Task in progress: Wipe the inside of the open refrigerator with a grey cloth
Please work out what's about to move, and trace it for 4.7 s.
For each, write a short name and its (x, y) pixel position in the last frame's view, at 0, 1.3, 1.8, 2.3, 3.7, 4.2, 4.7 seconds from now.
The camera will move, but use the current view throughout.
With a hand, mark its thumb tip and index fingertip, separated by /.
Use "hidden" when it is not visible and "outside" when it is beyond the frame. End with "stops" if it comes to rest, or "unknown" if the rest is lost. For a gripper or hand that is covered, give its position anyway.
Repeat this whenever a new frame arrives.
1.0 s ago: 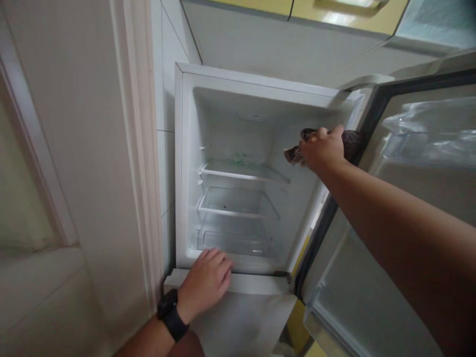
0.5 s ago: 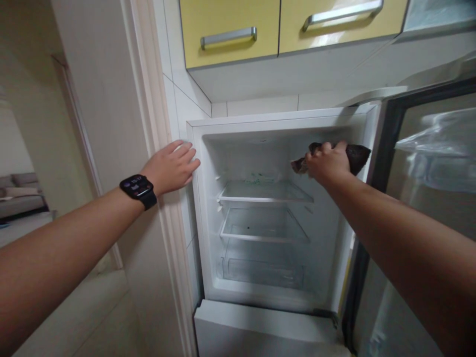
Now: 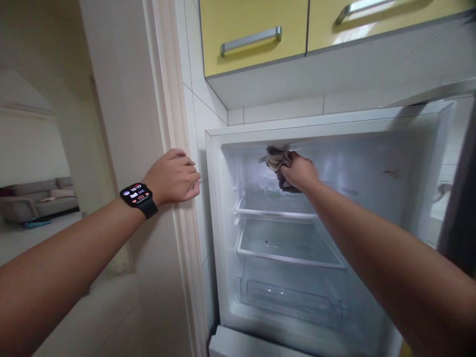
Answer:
grey patterned cloth: (281, 166) (244, 171) (244, 182) (238, 192) hidden hidden (242, 232)
right hand: (283, 167)/(285, 159) (245, 170)/(246, 165) (243, 181)/(245, 174) (238, 193)/(239, 184) unknown

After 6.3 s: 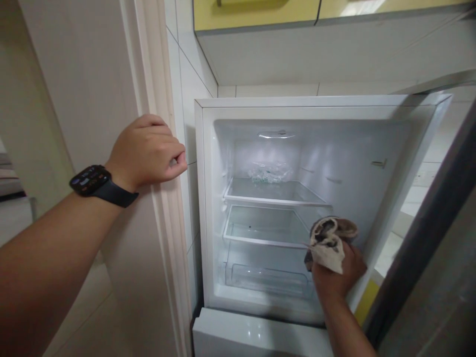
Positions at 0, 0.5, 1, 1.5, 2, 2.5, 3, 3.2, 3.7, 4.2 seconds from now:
grey patterned cloth: (329, 243) (317, 226) (307, 221) (294, 218) (282, 216) (276, 232) (285, 233) (270, 229) (221, 248) (231, 300)
right hand: (318, 246)/(329, 238) (314, 227)/(315, 220) (295, 215)/(295, 216) unknown

